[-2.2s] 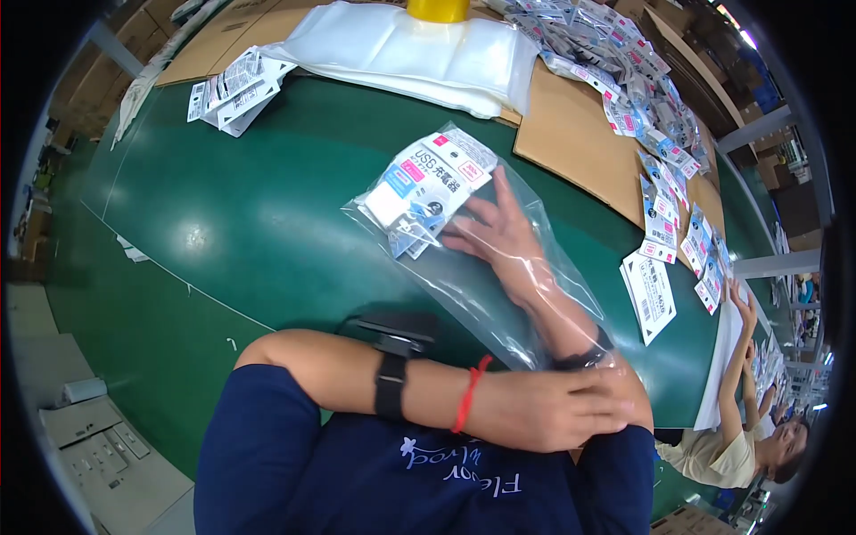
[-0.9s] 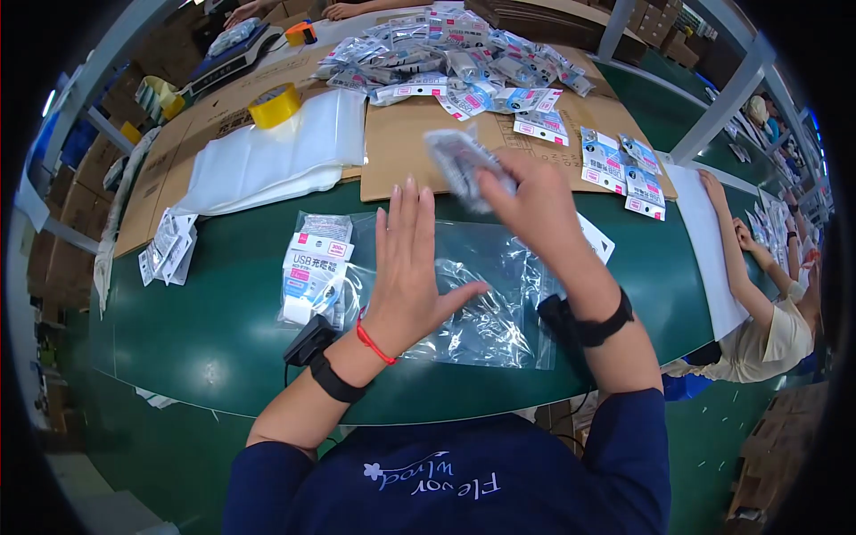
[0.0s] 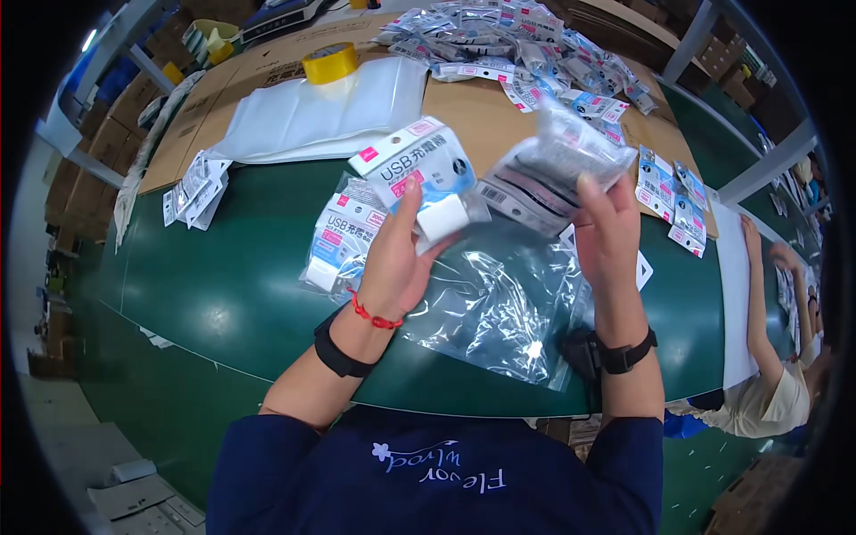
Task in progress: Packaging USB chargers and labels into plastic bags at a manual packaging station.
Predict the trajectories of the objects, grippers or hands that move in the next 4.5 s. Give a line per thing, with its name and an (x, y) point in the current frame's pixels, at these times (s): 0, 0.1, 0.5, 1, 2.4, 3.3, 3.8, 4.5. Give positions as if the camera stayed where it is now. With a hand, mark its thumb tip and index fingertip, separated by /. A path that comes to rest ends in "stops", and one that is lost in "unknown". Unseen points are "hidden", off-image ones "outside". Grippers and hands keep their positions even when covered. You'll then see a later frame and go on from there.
clear zip bag: (455, 288) (455, 288) (455, 288) (455, 288) (459, 277) (436, 289) (434, 279) (426, 295)
bunch of USB charger packs: (342, 238) (342, 238) (342, 238) (342, 238) (342, 238) (352, 259) (351, 239) (358, 235)
bunch of USB charger packs: (421, 181) (428, 194) (496, 228) (497, 235) (594, 314) (439, 294) (429, 262) (396, 217)
left hand: (415, 181)/(449, 174) (416, 191)/(438, 173) (473, 224)/(470, 195) (473, 216)/(482, 207) (536, 307)/(532, 303) (557, 394)/(563, 382) (545, 403)/(567, 382) (435, 274)/(447, 240)
right hand: (567, 188)/(573, 143) (579, 169)/(574, 134) (508, 213)/(508, 170) (528, 212)/(522, 181) (589, 289)/(579, 266) (435, 260)/(424, 246) (466, 251)/(452, 249) (437, 249)/(429, 238)

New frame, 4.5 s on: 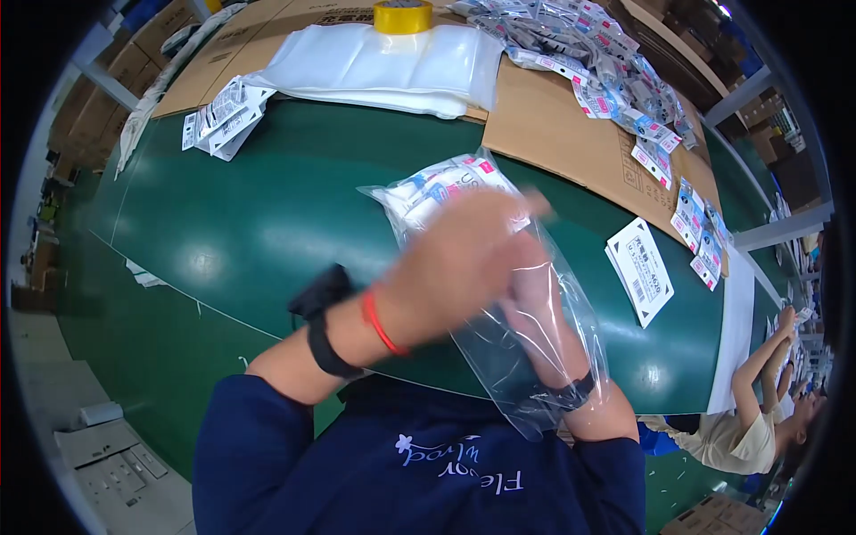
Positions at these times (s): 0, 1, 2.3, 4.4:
clear zip bag: (502, 274) (511, 255) (477, 262) (501, 268)
bunch of USB charger packs: (461, 187) (461, 200) (419, 189) (419, 189)
bunch of USB charger packs: hidden hidden (678, 225) (639, 174)
left hand: (518, 255)/(535, 224) (446, 124)/(453, 160) (529, 338)/(560, 292) (555, 335)/(579, 296)
right hand: (498, 229)/(486, 216) (500, 209)/(487, 219) (686, 199)/(695, 193) (606, 173)/(619, 153)

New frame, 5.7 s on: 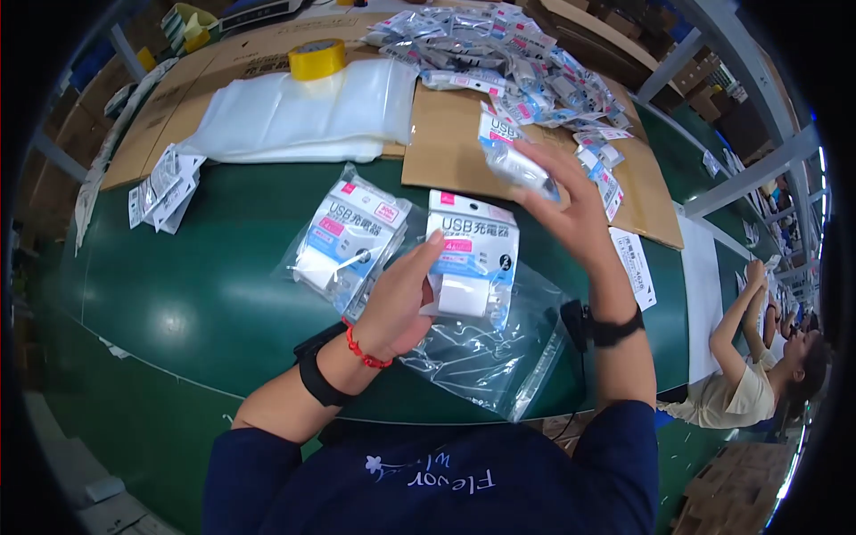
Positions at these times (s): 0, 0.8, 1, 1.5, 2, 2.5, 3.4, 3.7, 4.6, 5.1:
clear zip bag: (421, 301) (421, 301) (421, 301) (421, 301) (421, 301) (421, 301) (434, 292) (448, 304) (420, 294) (414, 290)
bunch of USB charger packs: (471, 257) (527, 248) (476, 298) (464, 281) (457, 284) (451, 272) (623, 317) (575, 382) (504, 334) (442, 302)
USB charger pack: (602, 185) (602, 185) (602, 185) (602, 158) (558, 175) (455, 272) (626, 326) (579, 386) (505, 340) (438, 304)
left hand: (435, 231)/(470, 238) (467, 267)/(456, 214) (425, 237)/(464, 219) (454, 270)/(443, 199) (446, 255)/(447, 196) (446, 237)/(438, 182) (505, 342)/(496, 333) (504, 346)/(501, 341) (526, 405)/(520, 423) (534, 407)/(530, 426)
right hand: (519, 202)/(515, 154) (524, 285)/(515, 247) (498, 317)/(470, 292) (570, 156)/(604, 140) (551, 191)/(562, 158) (472, 334)/(436, 311) (636, 320)/(632, 291) (594, 371)/(583, 339) (518, 330)/(505, 304) (480, 293)/(479, 269)

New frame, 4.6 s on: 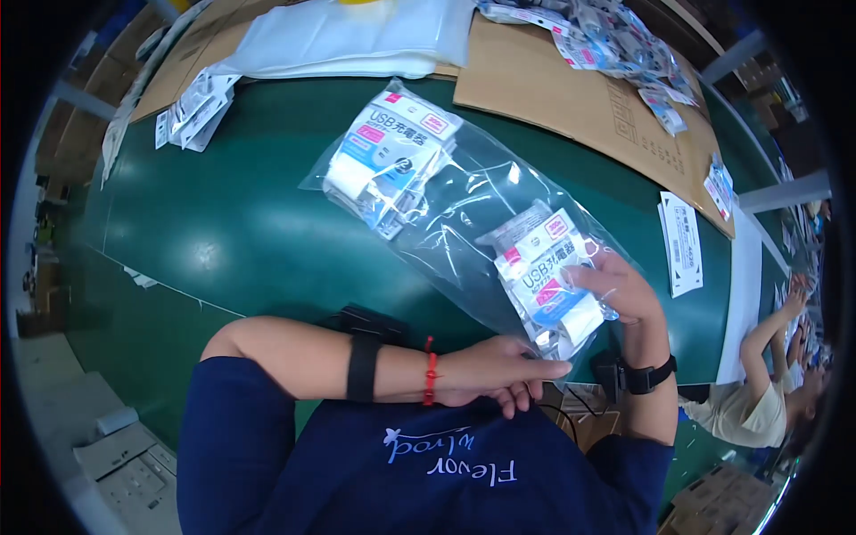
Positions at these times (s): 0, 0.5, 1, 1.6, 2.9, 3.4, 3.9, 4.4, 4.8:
clear zip bag: (461, 221) (454, 215) (460, 213) (493, 238) stops
bunch of USB charger packs: (388, 158) (388, 159) (392, 152) (410, 149) stops
bunch of USB charger packs: (548, 278) (481, 228) (454, 206) (470, 210) stops
USB charger pack: (551, 284) (481, 228) (453, 205) (489, 210) stops
USB charger pack: (720, 187) (720, 187) (720, 187) (719, 184) (446, 132) (575, 217) (605, 250) (598, 254) (629, 265)
USB charger pack: (662, 111) (662, 111) (662, 111) (662, 111) (656, 121) (637, 175) (637, 200) (637, 194) (676, 220)
left hand: (559, 365)/(548, 384) (567, 369)/(558, 390) (550, 383)/(550, 393) (493, 315)/(517, 309) (428, 152)/(434, 127) (551, 214)/(547, 147) (581, 252)/(572, 213) (591, 251)/(583, 215) (595, 290)/(586, 248)
right hand: (562, 278)/(550, 249) (527, 229)/(527, 206) (502, 239)/(506, 202) (717, 199)/(722, 190) (653, 156)/(655, 126) (642, 216)/(629, 158) (632, 250)/(652, 193) (649, 231)/(649, 189) (660, 272)/(671, 243)

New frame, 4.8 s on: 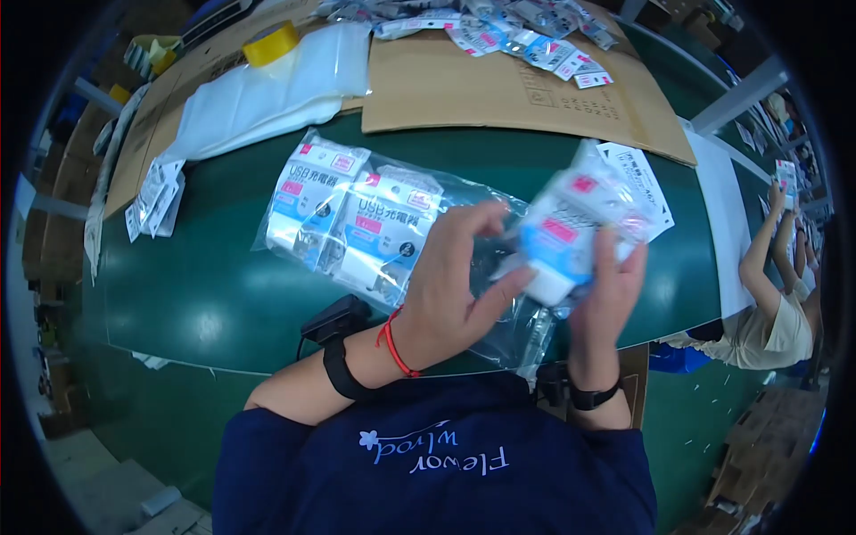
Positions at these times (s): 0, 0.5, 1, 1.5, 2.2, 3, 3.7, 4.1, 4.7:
clear zip bag: (408, 254) (417, 242) (407, 248) (403, 244) (404, 236) (417, 247) (432, 250) stops
bunch of USB charger packs: (388, 230) (388, 230) (381, 237) (347, 249) (344, 282) hidden hidden hidden hidden
USB charger pack: (388, 230) (388, 230) (384, 235) (358, 243) hidden hidden hidden hidden hidden
USB charger pack: (572, 230) (595, 301) (503, 291) (440, 259) (394, 237) (401, 210) stops
USB charger pack: (602, 167) (588, 248) hidden hidden hidden hidden hidden hidden hidden
white barcode label: (642, 185) (642, 185) (642, 185) (642, 185) (642, 185) (642, 185) (631, 191) (629, 189) (501, 199)
left hand: (526, 267)/(509, 228) (507, 295)/(497, 287) (516, 314)/(521, 302) (515, 345)/(525, 324) (530, 349)/(538, 327) (422, 286)/(408, 223) unknown
right hand: (605, 227)/(614, 193) (613, 267)/(606, 240) (504, 274)/(488, 239) (486, 264)/(479, 257) (450, 224)/(442, 229) (583, 306)/(558, 291) (636, 211)/(644, 199) (649, 204)/(647, 186) (591, 221)/(588, 200)

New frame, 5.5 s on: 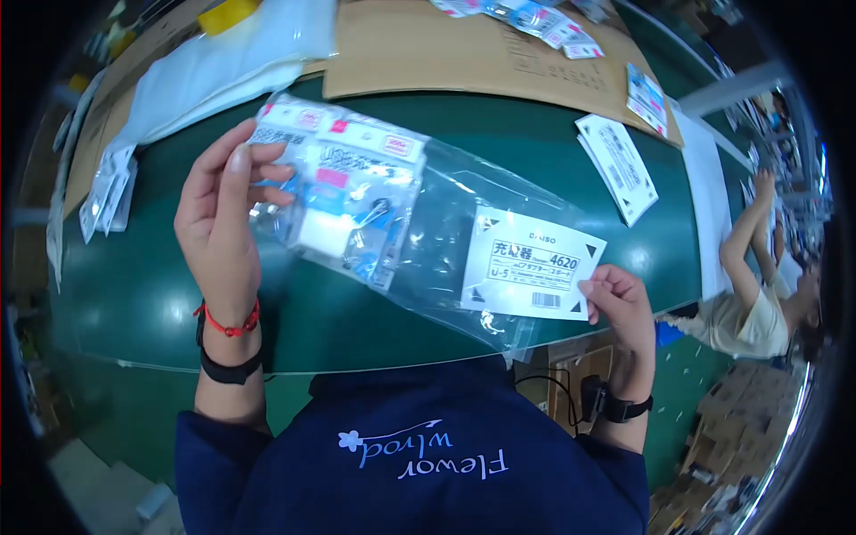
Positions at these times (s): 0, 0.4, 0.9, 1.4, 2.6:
clear zip bag: (415, 227) (399, 213) (400, 195) (415, 188) (409, 217)
white barcode label: (532, 265) (453, 198) (374, 175) (361, 163) (321, 167)
left hand: (241, 153)/(257, 123) (211, 192)/(221, 165) (229, 150)/(254, 135) (255, 151)/(274, 130) (492, 352)/(496, 341)
right hand: (585, 283)/(587, 288) (510, 230)/(506, 232) (443, 202)/(439, 199) (418, 197)/(442, 198) (531, 348)/(534, 337)

